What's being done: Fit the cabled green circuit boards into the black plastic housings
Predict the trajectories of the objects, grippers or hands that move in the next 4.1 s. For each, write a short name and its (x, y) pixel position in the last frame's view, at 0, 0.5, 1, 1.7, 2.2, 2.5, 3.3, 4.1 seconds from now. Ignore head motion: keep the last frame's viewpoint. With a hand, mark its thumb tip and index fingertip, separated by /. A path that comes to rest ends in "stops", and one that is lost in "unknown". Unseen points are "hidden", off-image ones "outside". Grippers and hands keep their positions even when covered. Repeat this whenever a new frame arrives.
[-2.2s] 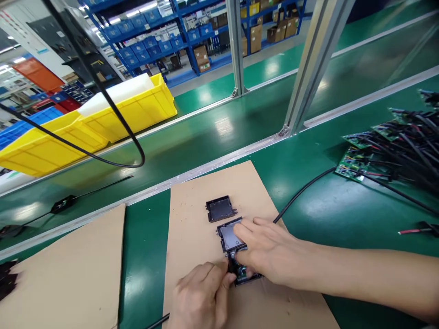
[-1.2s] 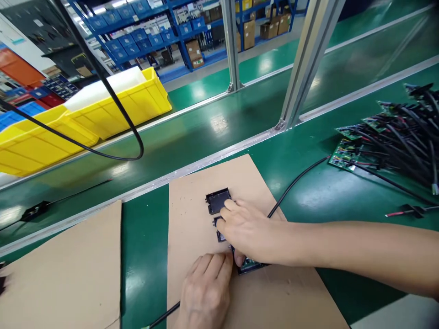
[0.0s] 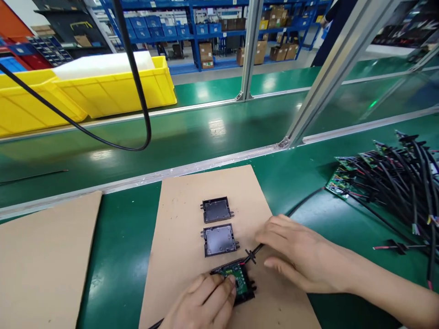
left hand: (231, 300)/(236, 292) (228, 302)/(235, 295) (234, 305)/(236, 301) (236, 308)/(239, 301) (235, 306)/(242, 295) (234, 305)/(242, 294) (235, 307)/(242, 299) (240, 307)/(243, 297)
right hand: (268, 264)/(253, 246) (268, 279)/(261, 292) (259, 281)/(256, 283) (262, 293)/(258, 291) (259, 289)/(260, 289) (260, 289)/(259, 290) (255, 282)/(261, 288) (258, 282)/(260, 286)

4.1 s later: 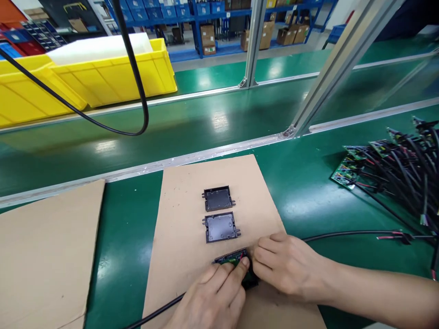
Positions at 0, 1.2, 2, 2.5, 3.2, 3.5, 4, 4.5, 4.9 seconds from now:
cabled green circuit board: (235, 267) (246, 284) (174, 124) (49, 147) stops
black plastic housing: (237, 270) (247, 286) (174, 125) (46, 149) stops
cabled green circuit board: hidden hidden hidden (354, 162) (334, 174) (321, 182) (292, 200) (261, 249) (252, 253)
cabled green circuit board: hidden hidden hidden (333, 186) (314, 197) (302, 205) (276, 221) (265, 275) (257, 268)
cabled green circuit board: hidden hidden hidden (331, 211) (291, 189) (281, 204) (275, 248) (278, 314) (266, 294)
cabled green circuit board: hidden hidden hidden (364, 248) (349, 275) (339, 293) hidden outside outside
left hand: (239, 289)/(243, 280) (236, 291)/(236, 256) (186, 151)/(181, 140) (344, 190)/(329, 199) (279, 254)/(256, 178) (363, 308)/(292, 210) (340, 267)/(294, 207) outside (240, 313)/(236, 314)
right hand: (257, 267)/(259, 270) (264, 259)/(255, 261) (432, 122)/outside outside/(395, 313) (342, 256)/(326, 256) (332, 268)/(322, 258) outside/(346, 258) (296, 274)/(285, 240) (257, 272)/(249, 242)

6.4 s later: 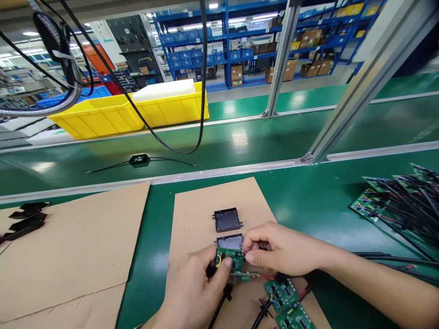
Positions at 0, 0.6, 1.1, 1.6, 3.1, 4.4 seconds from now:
black plastic housing: (230, 244) (233, 252) (230, 250) (228, 251) (224, 252) (232, 246)
cabled green circuit board: (229, 260) (228, 247) (225, 242) (225, 245) (221, 249) (229, 240)
left hand: (229, 257)/(226, 275) (224, 261)/(220, 252) (217, 264)/(222, 237) (209, 260)/(219, 240) (207, 254)/(212, 258) (222, 267)/(237, 257)
right hand: (248, 262)/(252, 263) (241, 247)/(231, 247) (235, 245)/(232, 247) (233, 246)/(235, 250) (227, 257)/(228, 261) (262, 239)/(257, 244)

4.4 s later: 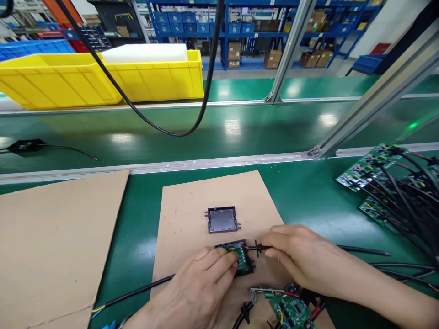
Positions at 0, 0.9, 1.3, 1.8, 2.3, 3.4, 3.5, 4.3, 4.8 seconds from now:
black plastic housing: (236, 259) (233, 259) (234, 259) (237, 260) (198, 170) (106, 154) stops
black plastic housing: (222, 219) (222, 219) (222, 219) (222, 219) (222, 219) (248, 269) (235, 276) (243, 262) (243, 265)
cabled green circuit board: (235, 257) (235, 257) (234, 255) (234, 254) (200, 168) (106, 153) stops
cabled green circuit board: (268, 292) (268, 292) (268, 292) (268, 292) (268, 292) (250, 266) (249, 265) (242, 261) (241, 264)
left hand: (222, 284)/(241, 269) (223, 286)/(235, 275) (223, 292)/(241, 268) (227, 283)/(248, 255) (204, 181)/(202, 156) (252, 269)/(247, 287) (246, 273)/(246, 285) (232, 280)/(235, 250) (220, 265)/(228, 270)
right hand: (271, 247)/(265, 253) (253, 258)/(263, 265) (255, 254)/(258, 261) (259, 250)/(261, 260) (272, 159)/(259, 158) (271, 266)/(263, 267) (261, 281)/(248, 271) (247, 264)/(251, 262) (250, 257)/(252, 263)

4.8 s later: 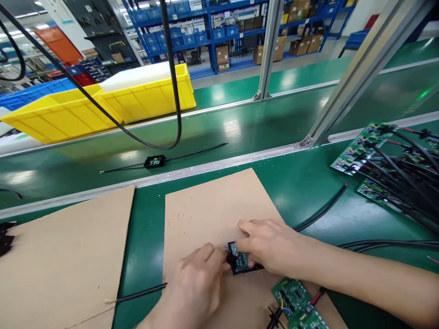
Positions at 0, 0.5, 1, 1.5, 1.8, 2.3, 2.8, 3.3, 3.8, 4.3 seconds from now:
black plastic housing: (243, 259) (242, 257) (246, 257) (250, 256) (249, 256) (247, 255) (248, 254) (248, 253) (247, 252) (228, 220)
cabled green circuit board: (241, 258) (242, 257) (246, 257) (253, 255) (250, 253) (248, 253) (247, 249) (248, 248) (246, 247) (228, 219)
left hand: (219, 260)/(228, 264) (216, 271)/(226, 258) (212, 266)/(227, 266) (240, 274)/(259, 262) (237, 276)/(252, 264) (234, 277)/(252, 263) (230, 279)/(255, 247) (239, 278)/(255, 251) (244, 278)/(258, 248) (212, 235)/(214, 210)
right hand: (249, 251)/(251, 256) (247, 255)/(247, 253) (232, 265)/(230, 240) (258, 279)/(249, 247) (261, 275)/(251, 250) (285, 244)/(280, 249) (286, 248)/(275, 255) (275, 247)/(271, 253) (271, 245)/(272, 257) (256, 214)/(250, 213)

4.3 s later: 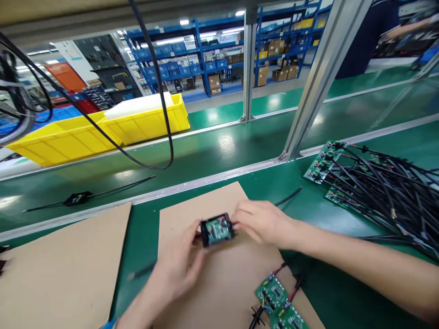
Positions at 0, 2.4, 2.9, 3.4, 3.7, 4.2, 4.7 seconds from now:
black plastic housing: (217, 230) (113, 188) stops
cabled green circuit board: (217, 229) (113, 187) stops
black plastic housing: hidden hidden hidden outside (215, 251) (245, 253) (216, 294)
black plastic housing: hidden hidden hidden hidden (187, 292) (213, 263) (210, 253)
left hand: (200, 243)/(202, 220) outside outside unknown

